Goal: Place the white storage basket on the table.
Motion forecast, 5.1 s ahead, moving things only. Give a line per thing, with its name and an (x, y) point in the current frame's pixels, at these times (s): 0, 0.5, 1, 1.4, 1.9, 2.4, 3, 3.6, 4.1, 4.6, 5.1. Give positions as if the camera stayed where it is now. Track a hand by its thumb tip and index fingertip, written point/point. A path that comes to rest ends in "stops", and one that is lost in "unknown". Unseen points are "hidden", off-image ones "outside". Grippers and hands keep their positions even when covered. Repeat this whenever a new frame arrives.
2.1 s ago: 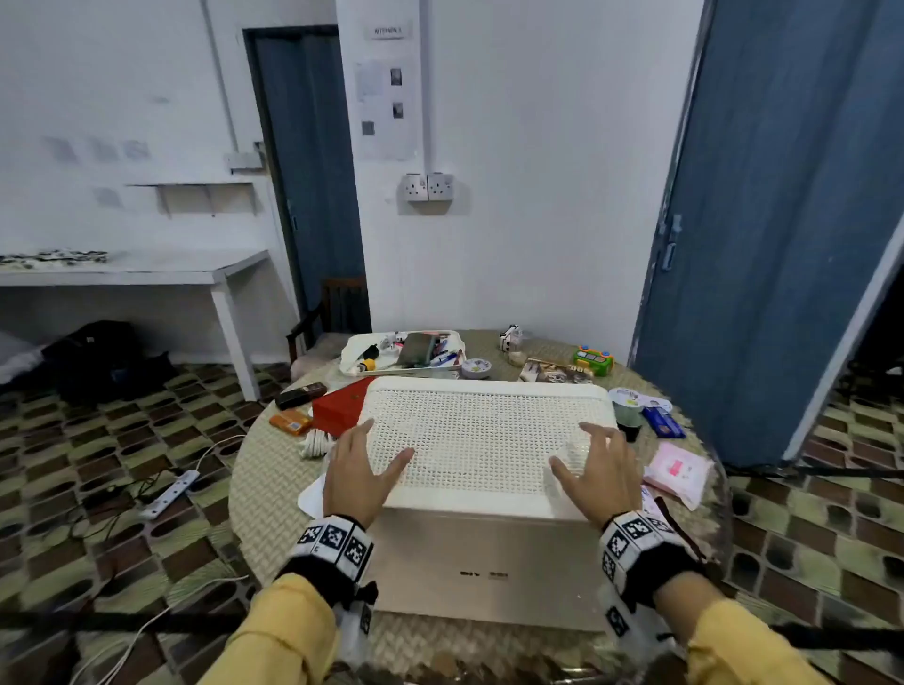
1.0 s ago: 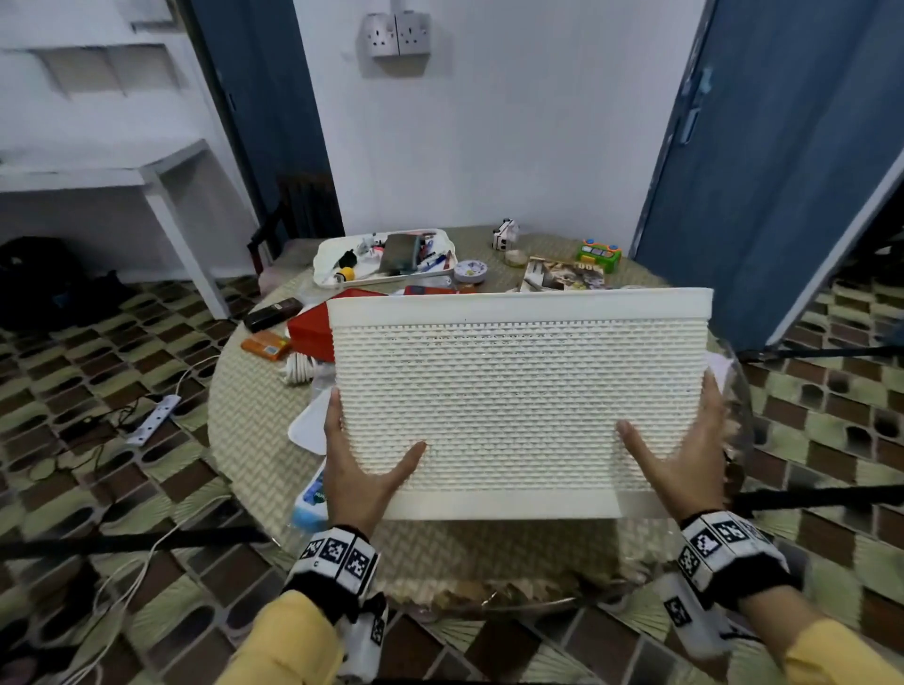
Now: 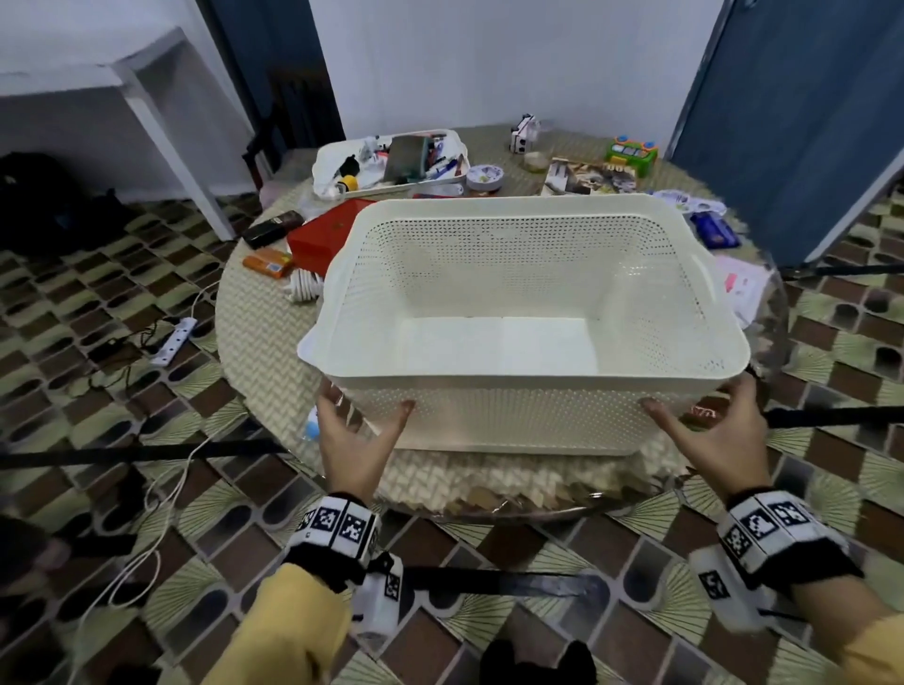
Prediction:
white perforated storage basket: (523, 328) (508, 309) (512, 318) stops
flat box with dog picture (photo frame): (579, 178) (579, 178) (579, 178) (579, 178) (579, 178) (579, 178) (579, 178) (579, 178) (593, 189) (592, 189) (609, 157)
left hand: (411, 407)/(342, 371) (431, 390)/(347, 364) (669, 516)/(655, 479) (834, 539)/(825, 506) (892, 478)/(882, 457) (861, 367)/(855, 351) (797, 261)/(776, 255) (670, 209)/(664, 212) (617, 197)/(585, 216) (613, 186)/(594, 225) (621, 168)/(591, 194)
right hand: (648, 405)/(712, 364) (641, 389)/(689, 353) (741, 538)/(759, 504) outside outside outside (821, 256)/(810, 253) (697, 189)/(689, 190) (602, 169)/(593, 163) (593, 167)/(589, 172) (627, 130)/(615, 126)

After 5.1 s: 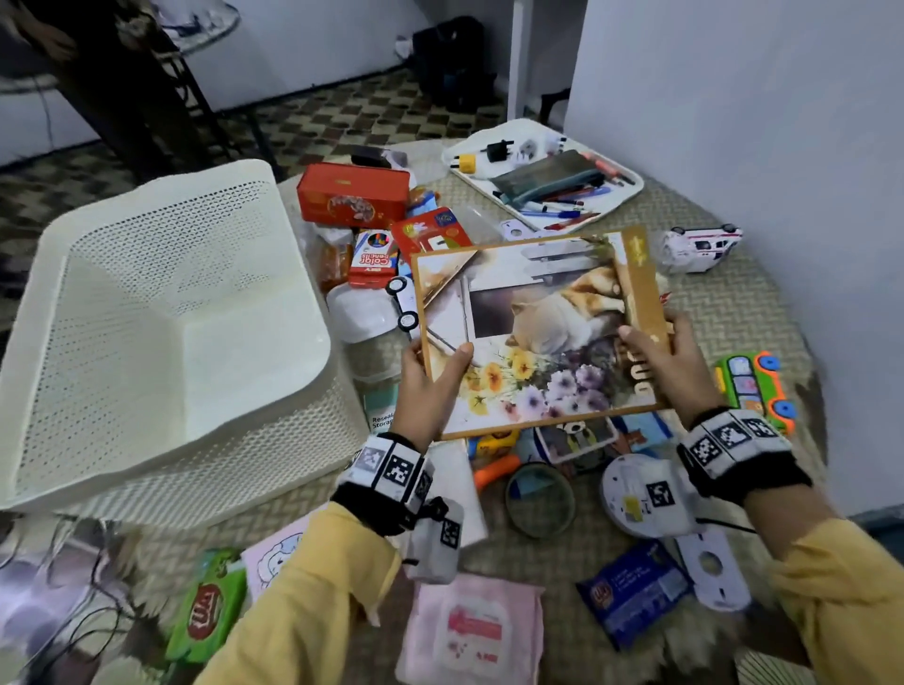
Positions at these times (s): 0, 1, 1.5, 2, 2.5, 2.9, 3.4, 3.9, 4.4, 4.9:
flat box with dog picture (photo frame): (540, 332) (252, 640) outside outside outside (4, 152) (99, 198) (161, 259) (238, 351) (271, 383)
left hand: (469, 346)/(434, 340) (144, 552)/(141, 472) outside outside outside (47, 116)/(56, 101) (155, 163)/(183, 122) (199, 222)/(228, 181) (244, 309)/(292, 278) (269, 344)/(314, 308)
right hand: (624, 328)/(645, 313) (492, 621)/(543, 582) (98, 620)/(208, 555) outside/(60, 218) (68, 164)/(143, 163) (159, 154)/(224, 162) (217, 221)/(267, 244) (232, 295)/(258, 320) (268, 374)/(310, 406) (279, 407)/(338, 434)

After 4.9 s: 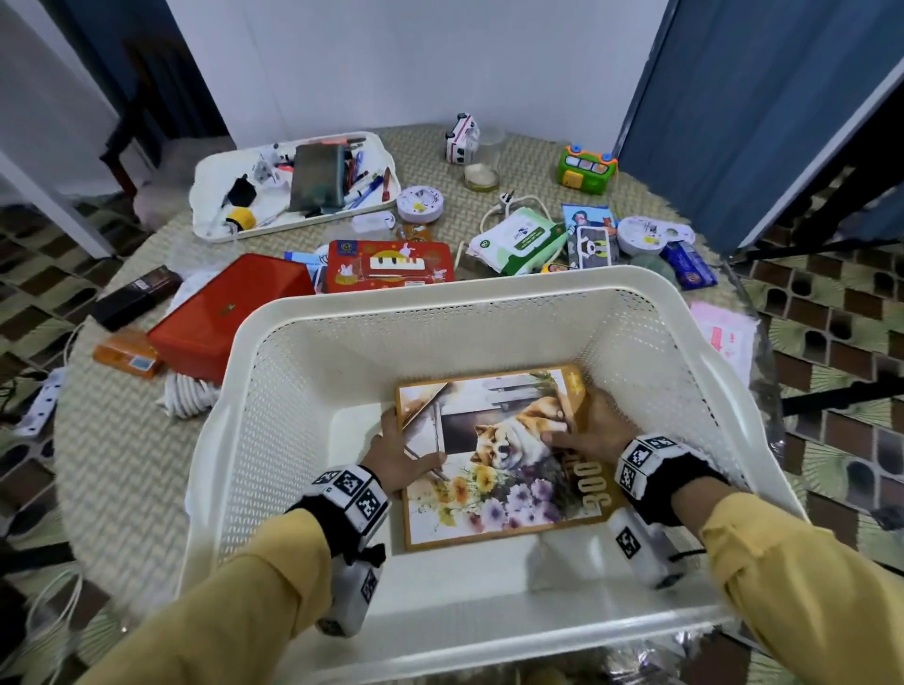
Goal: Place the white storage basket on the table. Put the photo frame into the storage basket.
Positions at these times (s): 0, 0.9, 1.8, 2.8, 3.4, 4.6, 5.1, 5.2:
red tin box base: (226, 318) (226, 318) (226, 318) (226, 318) (226, 318) (226, 318) (254, 324) (259, 327)
left hand: (443, 454)/(398, 405) (429, 428)/(410, 395) (94, 506)/(99, 472) outside outside (139, 337)/(167, 323) (218, 273)/(275, 254) (226, 278)/(281, 255)
right hand: (546, 437)/(581, 390) (559, 396)/(556, 365) (123, 476)/(82, 436) outside outside (184, 392)/(211, 394) (221, 346)/(249, 361) (225, 347)/(250, 360)

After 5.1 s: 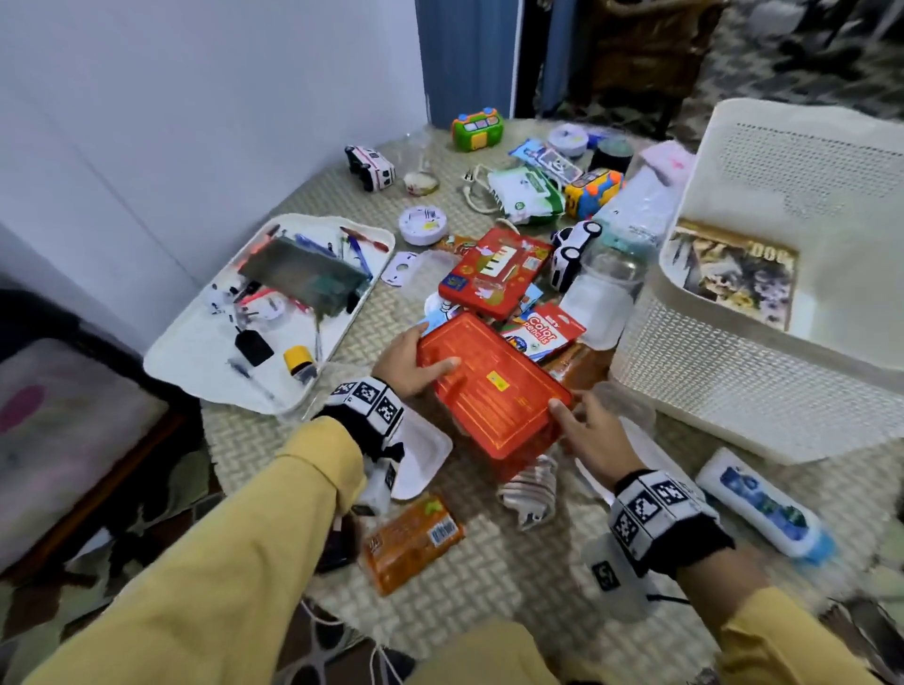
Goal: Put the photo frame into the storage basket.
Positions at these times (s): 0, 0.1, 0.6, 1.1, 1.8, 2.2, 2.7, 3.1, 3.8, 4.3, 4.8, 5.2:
red tin box base: (494, 388) (495, 388) (497, 386) (560, 451) (596, 582) (587, 566) (590, 589) stops
red tin lid with piano and rabbit design: (494, 270) (494, 270) (494, 270) (494, 270) (494, 270) (494, 270) (494, 270) (494, 270) (490, 261) (503, 298) (590, 474) (630, 541)
left hand: (466, 357)/(428, 329) (468, 359)/(430, 327) (455, 377)/(420, 330) (474, 431)/(453, 427) (543, 656)/(505, 626) (541, 668)/(500, 633) (486, 458)/(469, 438) (451, 312)/(433, 301) (458, 298)/(439, 292) (454, 340)/(444, 331) (492, 510)/(490, 496) (516, 565)/(503, 537)
right hand: (552, 397)/(559, 396) (553, 395)/(558, 396) (578, 384)/(580, 367) (666, 459)/(672, 426) (684, 667)/(717, 582) (675, 682)/(704, 579) (612, 467)/(618, 432) (529, 325)/(536, 318) (501, 308)/(520, 292) (524, 373)/(545, 339) (648, 486)/(673, 440) (715, 524)/(717, 493)

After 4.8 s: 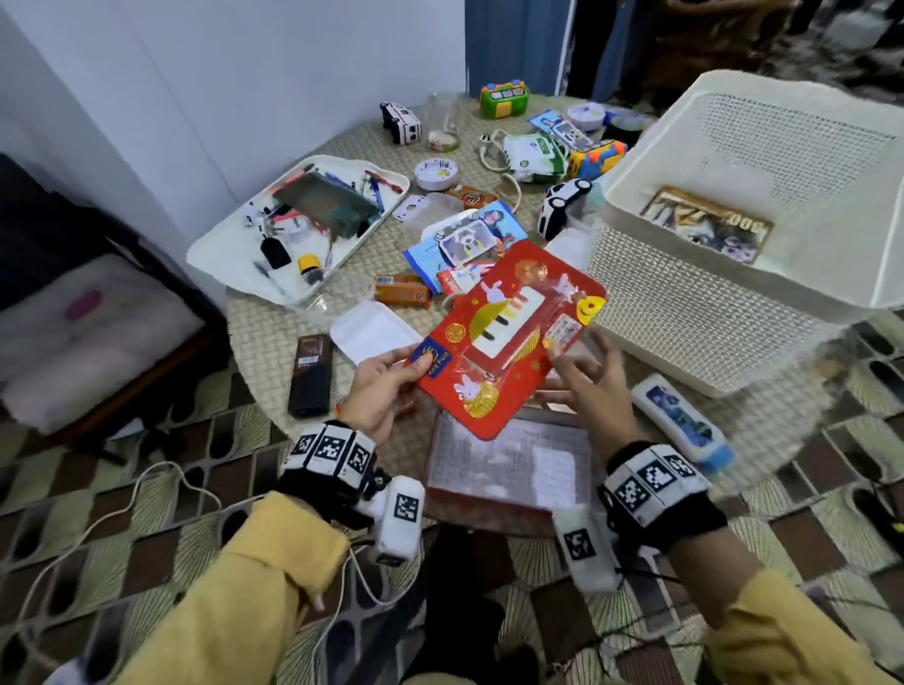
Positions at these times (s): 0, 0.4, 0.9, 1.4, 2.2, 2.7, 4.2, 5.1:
red tin box base: (511, 469) (511, 469) (511, 469) (511, 469) (516, 495) (516, 494) (512, 489) (573, 470)
red tin lid with piano and rabbit design: (507, 336) (530, 389) (518, 429) (518, 455) (515, 458) (516, 460) (511, 458) (583, 452)
left hand: (429, 359)/(430, 350) (435, 392)/(432, 378) (448, 415)/(438, 405) (445, 447)/(444, 430) (461, 437)/(434, 408) (463, 435)/(439, 402) (443, 408)/(434, 421) (508, 430)/(490, 410)
right hand: (551, 350)/(588, 330) (605, 392)/(620, 379) (583, 463)/(606, 456) (583, 488)/(606, 480) (581, 441)/(590, 436) (581, 446)/(581, 434) (584, 421)/(582, 424) (663, 462)/(661, 454)

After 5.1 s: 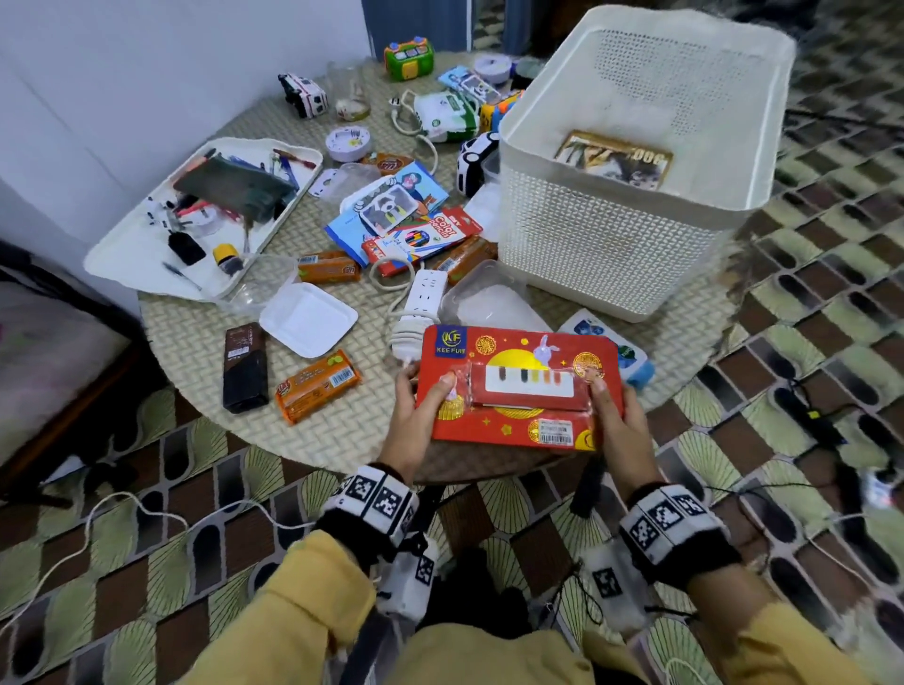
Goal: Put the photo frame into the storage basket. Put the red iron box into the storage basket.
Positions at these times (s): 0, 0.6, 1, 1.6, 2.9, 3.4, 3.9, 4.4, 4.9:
red tin box base: (518, 410) (716, 400) (828, 354) outside (663, 69) (631, 140) (623, 143) (627, 128) (639, 124)
red tin lid with piano and rabbit design: (518, 387) (728, 380) (844, 334) outside (646, 42) (617, 124) (609, 129) (612, 118) (623, 109)
left hand: (444, 378)/(427, 363) (655, 328)/(633, 311) (768, 293)/(742, 274) outside (599, 73)/(575, 89) (600, 163)/(564, 173) (594, 177)/(552, 186) (603, 163)/(556, 165) (595, 122)/(564, 120)
right hand: (589, 381)/(589, 376) (833, 411)/(823, 416) outside outside (638, 32)/(628, 27) (619, 128)/(592, 107) (618, 143)/(584, 124) (616, 132)/(589, 116) (608, 95)/(576, 85)

